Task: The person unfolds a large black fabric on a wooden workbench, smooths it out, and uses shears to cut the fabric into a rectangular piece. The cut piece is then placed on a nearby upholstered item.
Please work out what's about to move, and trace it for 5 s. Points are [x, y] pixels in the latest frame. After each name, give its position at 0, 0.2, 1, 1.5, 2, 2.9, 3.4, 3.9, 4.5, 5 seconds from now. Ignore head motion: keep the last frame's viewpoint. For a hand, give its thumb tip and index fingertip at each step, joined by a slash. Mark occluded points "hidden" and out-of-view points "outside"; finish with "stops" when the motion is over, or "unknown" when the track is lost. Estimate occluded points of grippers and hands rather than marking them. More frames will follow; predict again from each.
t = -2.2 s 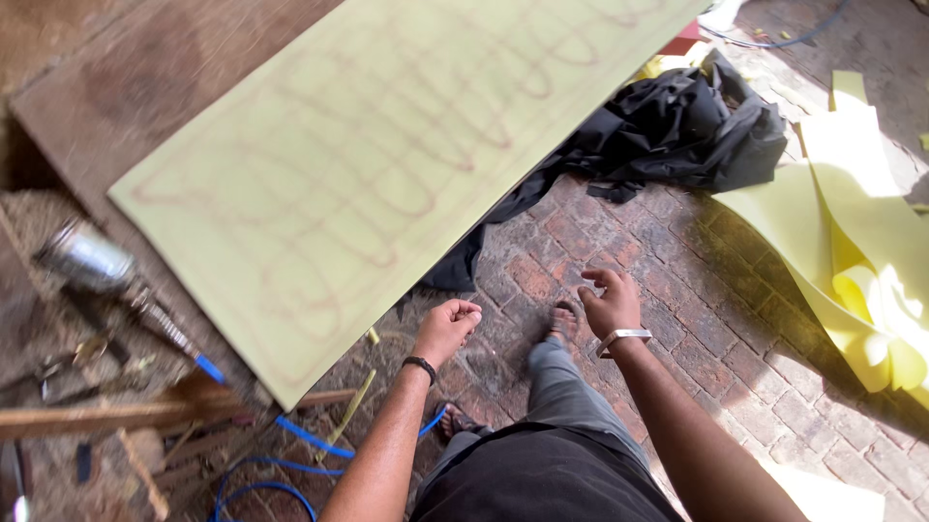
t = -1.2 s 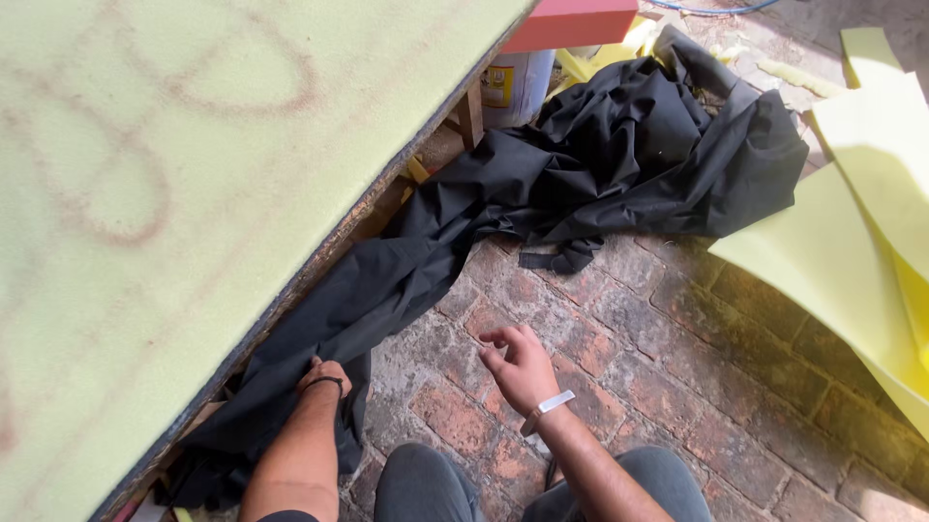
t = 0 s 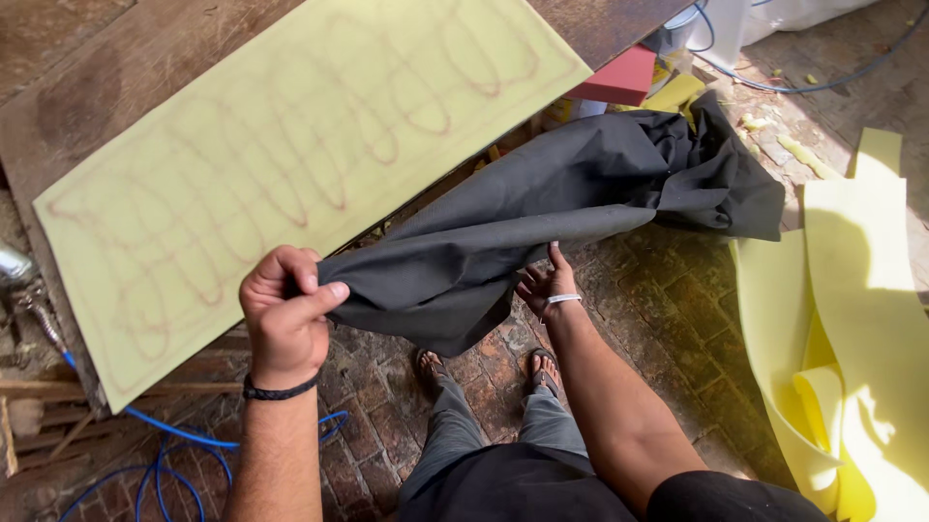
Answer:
large black fabric: [573, 188] [537, 207] [552, 188] [492, 238] [493, 208] [364, 276] [321, 303] [352, 278] [375, 293] [365, 331]
left hand: [337, 294]/[306, 294] [295, 286]/[278, 285] [410, 282]/[408, 269] [370, 329]/[354, 305] [320, 396]/[303, 384] [171, 457]/[153, 440] [128, 495]/[96, 495] [166, 512]/[141, 494] [139, 469]/[101, 469] outside
right hand: [551, 245]/[540, 259] [548, 246]/[535, 241] [468, 224]/[461, 231] [519, 170]/[512, 168] [536, 41]/[537, 43] [428, 160]/[429, 181] [362, 237]/[360, 249] [427, 122]/[433, 142] [514, 121]/[495, 140] [555, 162]/[539, 160]

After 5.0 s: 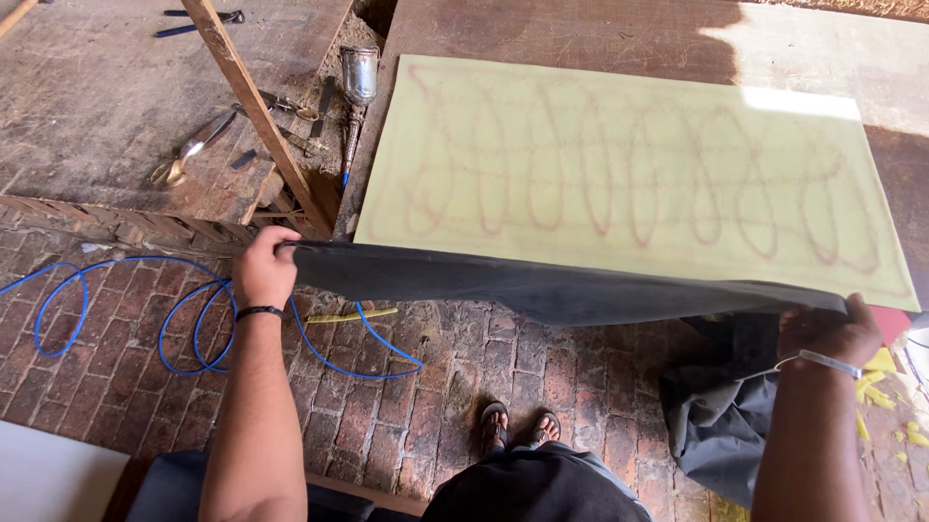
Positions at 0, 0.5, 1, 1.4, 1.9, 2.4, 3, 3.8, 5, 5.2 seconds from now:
large black fabric: [595, 294] [563, 241] [536, 111] [516, 126] [521, 127] [576, 112] [583, 158] [692, 169] [817, 162] [788, 185]
left hand: [286, 249]/[288, 234] [156, 139]/[140, 110] outside [344, 9]/outside [377, 10]/outside [524, 137]/[530, 117] [734, 237]/[741, 233] [886, 300]/[853, 312] [854, 288]/[810, 278] [857, 300]/[812, 295]
right hand: [857, 295]/[836, 283] outside/[909, 208] outside [715, 40]/[725, 55] [657, 63]/[681, 60] [661, 195]/[670, 188] [759, 354]/[784, 348] [828, 341]/[843, 312] outside [889, 64]/[872, 66]

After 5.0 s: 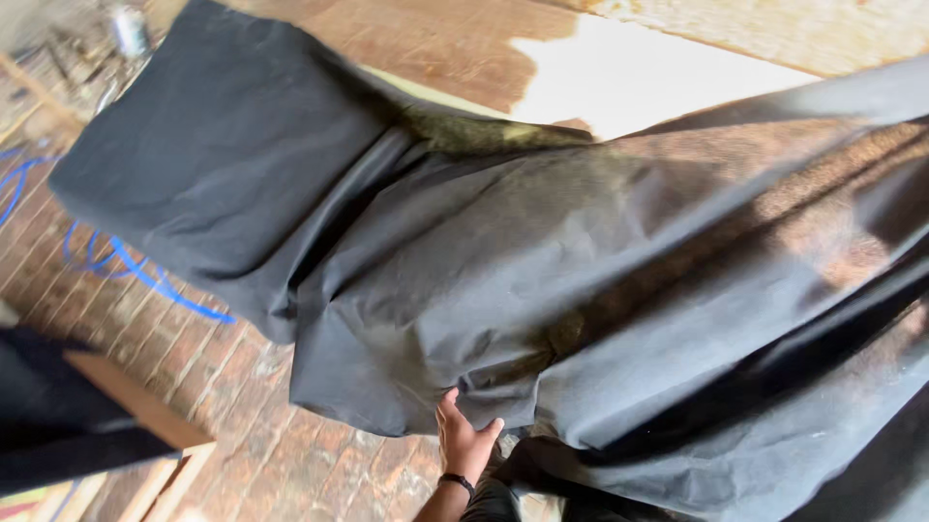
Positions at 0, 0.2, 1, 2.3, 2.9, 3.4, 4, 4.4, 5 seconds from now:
large black fabric: [508, 268] [484, 283] [456, 320] [503, 281] [536, 293] [560, 300] [544, 298] [506, 293] [398, 218]
left hand: [496, 423]/[455, 393] [493, 436]/[446, 410] [431, 513]/[417, 497] [617, 471]/[599, 446] [625, 458]/[618, 439] [607, 449]/[615, 430] [628, 425]/[615, 405] [649, 470]/[624, 441] [384, 410]/[394, 404]
right hand: [722, 191]/[724, 193] [636, 173]/[646, 168] [546, 220]/[545, 216] [611, 156]/[611, 147] [623, 202]/[646, 182] [616, 255]/[620, 243] [602, 276]/[590, 262] [451, 408]/[431, 360] [422, 361]/[412, 317]

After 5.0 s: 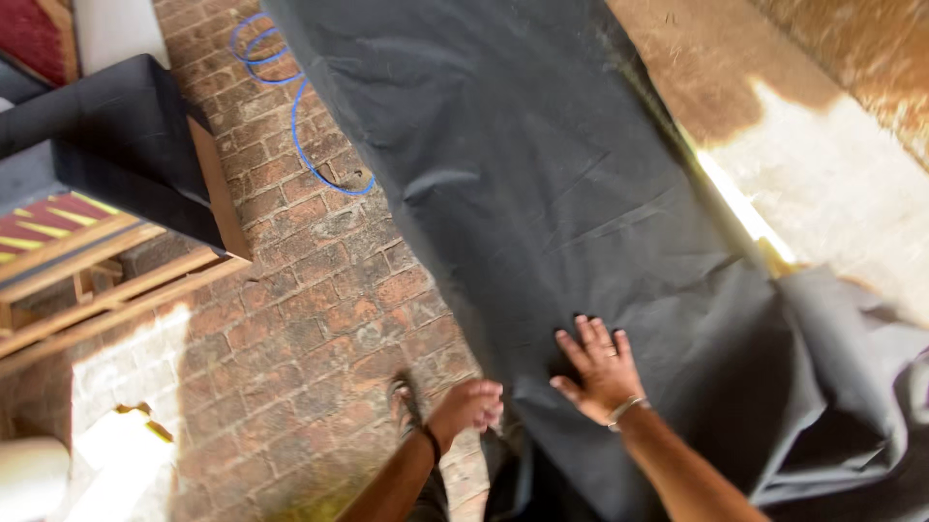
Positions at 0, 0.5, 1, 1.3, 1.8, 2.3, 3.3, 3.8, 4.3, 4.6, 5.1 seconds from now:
large black fabric: [595, 261] [595, 261] [595, 261] [595, 261] [555, 109] [584, 142] [558, 138] [561, 121] [560, 115] [566, 111] [550, 82]
left hand: [496, 405]/[501, 401] [440, 288]/[449, 289] [448, 203]/[453, 202] [407, 126]/[410, 119] [391, 29]/[388, 15] [397, 25]/[391, 15] [404, 20]/[403, 18] [408, 20]/[410, 11] [412, 16]/[411, 7] [415, 14]/[415, 13] outside
right hand: [557, 383]/[565, 336] [555, 378]/[565, 354] [548, 229]/[555, 211] [530, 175]/[536, 163] [478, 212]/[494, 208] [480, 221]/[480, 248] [455, 178]/[457, 188] [440, 126]/[445, 136] [436, 128]/[439, 143] [430, 132]/[433, 143] [424, 130]/[428, 138]

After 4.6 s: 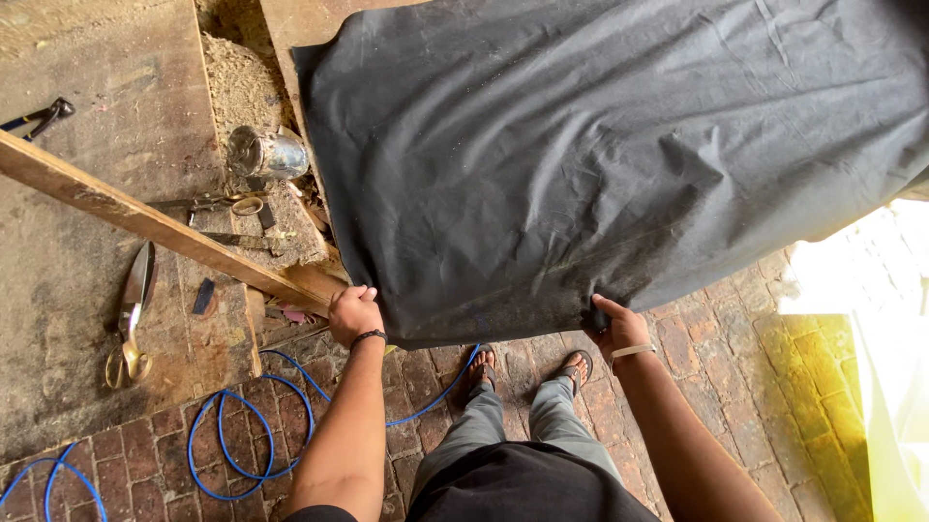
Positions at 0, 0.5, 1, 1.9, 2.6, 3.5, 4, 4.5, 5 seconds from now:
large black fabric: [595, 160] [597, 155] [601, 181] [584, 151] [572, 133] [527, 113] [506, 73] [520, 23] [500, 66]
left hand: [372, 290]/[365, 291] [347, 269]/[341, 270] [344, 275]/[336, 276] [368, 296]/[355, 284] [470, 137]/[464, 120] [344, 22]/[332, 28] [343, 17]/[333, 22] [420, 10]/[405, 9] outside
right hand: [598, 297]/[597, 300] [614, 299]/[615, 298] [619, 309]/[625, 307] [575, 353]/[571, 361] [542, 87]/[543, 73] outside [520, 37]/outside [528, 84]/[551, 58] [439, 98]/[463, 57]

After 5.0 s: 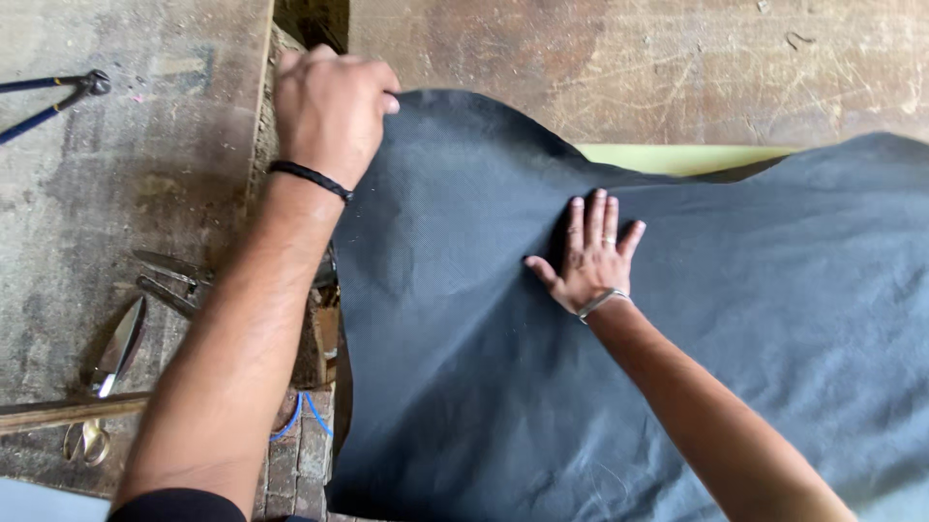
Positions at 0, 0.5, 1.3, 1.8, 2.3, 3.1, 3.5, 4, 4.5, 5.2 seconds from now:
large black fabric: [624, 341] [671, 321] [671, 321] [671, 321] [671, 321] outside outside outside stops
left hand: [389, 83]/[391, 94] [494, 244]/[494, 224] [591, 242]/[563, 183] outside outside outside outside outside outside outside
right hand: [528, 258]/[582, 201] [447, 174]/[462, 121] [710, 379]/[748, 335] outside outside outside outside outside outside outside

